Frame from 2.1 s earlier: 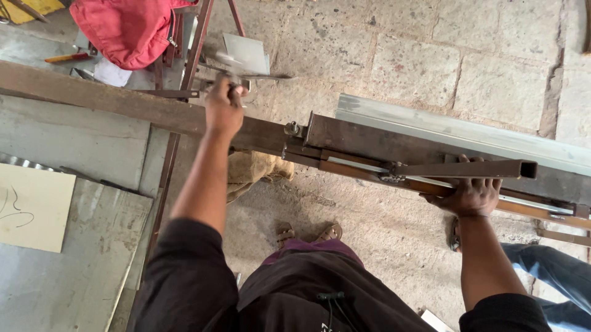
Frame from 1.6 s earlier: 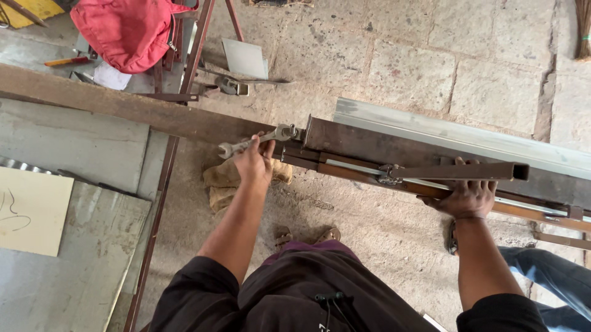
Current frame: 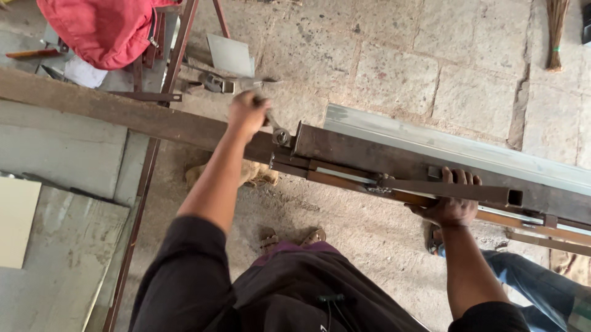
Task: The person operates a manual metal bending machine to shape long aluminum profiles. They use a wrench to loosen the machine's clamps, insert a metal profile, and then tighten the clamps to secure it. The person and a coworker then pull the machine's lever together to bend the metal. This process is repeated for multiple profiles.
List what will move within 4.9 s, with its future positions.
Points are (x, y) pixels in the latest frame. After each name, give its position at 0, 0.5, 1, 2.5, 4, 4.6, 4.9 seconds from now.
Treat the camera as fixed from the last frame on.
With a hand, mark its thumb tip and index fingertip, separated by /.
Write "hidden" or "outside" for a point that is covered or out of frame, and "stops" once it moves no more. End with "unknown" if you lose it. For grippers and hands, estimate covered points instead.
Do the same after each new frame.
steel open-ended wrench: (268, 115) (239, 141) (243, 159) (248, 139) (280, 105) (245, 150) (254, 156)
left hand: (269, 104)/(267, 106) (228, 132)/(233, 137) (236, 156)/(243, 158) (243, 135)/(244, 136) (288, 97)/(283, 106) (236, 145)/(243, 147) (248, 155)/(253, 157)

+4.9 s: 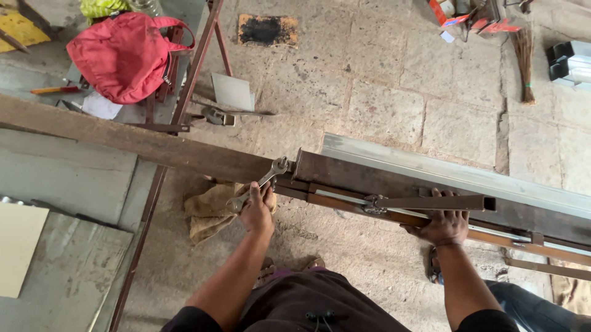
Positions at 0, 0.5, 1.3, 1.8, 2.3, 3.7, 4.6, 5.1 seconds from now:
steel open-ended wrench: (260, 184) (254, 166) (257, 147) (216, 153) (228, 145) stops
rusty bending bar with lever handles: (439, 224) (437, 217) (430, 222) (435, 213) (524, 227) (502, 225) (514, 216) (499, 232)
steel clamp nut: (281, 165) (283, 157) (281, 162) (289, 153) stops
left hand: (253, 183)/(257, 184) (248, 157)/(252, 167) (257, 124)/(255, 132) (212, 146)/(205, 156) (439, 221)/(440, 172) (367, 274)/(365, 265) (355, 272)/(351, 268) (355, 282)/(352, 278)
right hand: (404, 229)/(430, 190) (406, 224)/(435, 185) (401, 220)/(430, 187) (401, 220)/(431, 181) (406, 216)/(438, 176) (363, 292)/(387, 268) (343, 267)/(354, 267) (339, 278)/(347, 279)

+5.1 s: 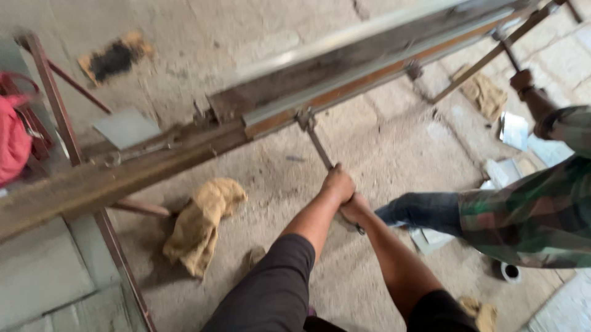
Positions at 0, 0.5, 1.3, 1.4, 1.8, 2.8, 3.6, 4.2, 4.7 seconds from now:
rusty bending bar with lever handles: (406, 66) (331, 99) (236, 123) (236, 123) (247, 138) (161, 175) outside outside outside
left hand: (347, 190)/(343, 190) (256, 247)/(252, 245) (173, 299)/(171, 277) (218, 268)/(214, 246) (259, 158)/(262, 162) (168, 189)/(174, 192) outside/(5, 307) outside (199, 210)/(187, 190)
right hand: (333, 197)/(340, 194) (238, 252)/(246, 238) (314, 244)/(314, 237) (313, 228)/(314, 221) (358, 164)/(365, 152) (344, 192)/(344, 187) (172, 323)/(189, 292) (69, 205)/(70, 231) (220, 188)/(220, 184)

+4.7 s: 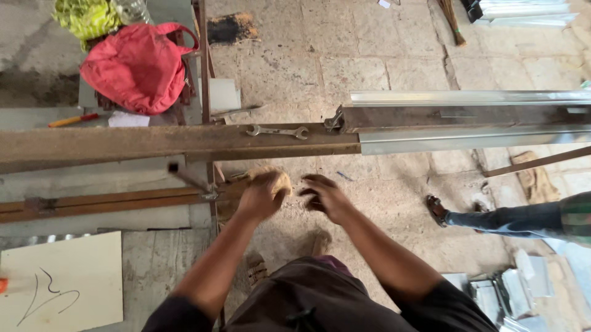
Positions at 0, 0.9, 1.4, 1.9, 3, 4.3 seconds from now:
steel open-ended wrench: (277, 132) (301, 135) (306, 148) (340, 157) (325, 145) (285, 157)
steel clamp nut: (331, 123) (320, 136) (320, 141) (314, 143) (320, 143) (314, 146)
left hand: (281, 190)/(276, 171) (283, 140)/(280, 140) (294, 157)/(287, 161) (350, 164)/(338, 165) (255, 150)/(259, 154) (277, 175)/(272, 180)
right hand: (308, 181)/(303, 177) (366, 190)/(360, 190) (321, 191)/(308, 194) (330, 184)/(327, 171) (308, 198)/(297, 193) (330, 143)/(336, 121)

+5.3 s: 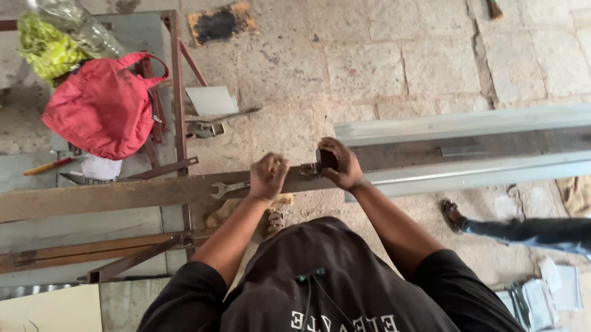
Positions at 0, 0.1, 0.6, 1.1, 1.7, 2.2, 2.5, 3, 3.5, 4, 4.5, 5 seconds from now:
left hand: (291, 161)/(289, 160) (297, 163)/(294, 152) (295, 153)/(298, 154) (300, 148)/(300, 139) (307, 146)/(307, 149) (305, 143)/(303, 135) (309, 141)/(305, 136) (295, 129)/(298, 142) (301, 131)/(296, 138) (315, 138)/(306, 137) (315, 139)/(306, 134) (308, 139)/(302, 150)
right hand: (322, 172)/(325, 139) (323, 171)/(326, 139) (330, 159)/(330, 137) (342, 154)/(343, 137) (360, 157)/(361, 145) (358, 151)/(358, 141) (356, 151)/(355, 142) (357, 149)/(355, 141) (358, 146)/(356, 140) (360, 144)/(357, 139) (363, 144)/(360, 138) (371, 151)/(370, 147)

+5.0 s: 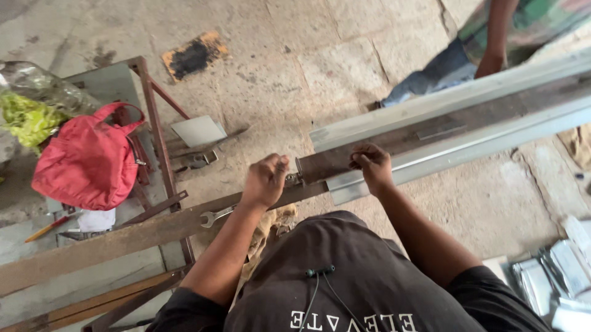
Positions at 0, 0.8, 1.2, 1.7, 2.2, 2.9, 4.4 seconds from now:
long silver sheet-metal profile: (462, 145) (462, 145) (488, 157) (519, 217) outside outside hidden
left hand: (285, 159)/(285, 169) (344, 212)/(337, 228) (352, 196)/(348, 195) (361, 238)/(357, 239) (399, 223)/(388, 220) (583, 185)/(581, 180) (522, 242)/(501, 232)
right hand: (357, 155)/(355, 151) (520, 150)/(518, 154) (534, 141)/(511, 144) outside/(576, 233) outside outside outside

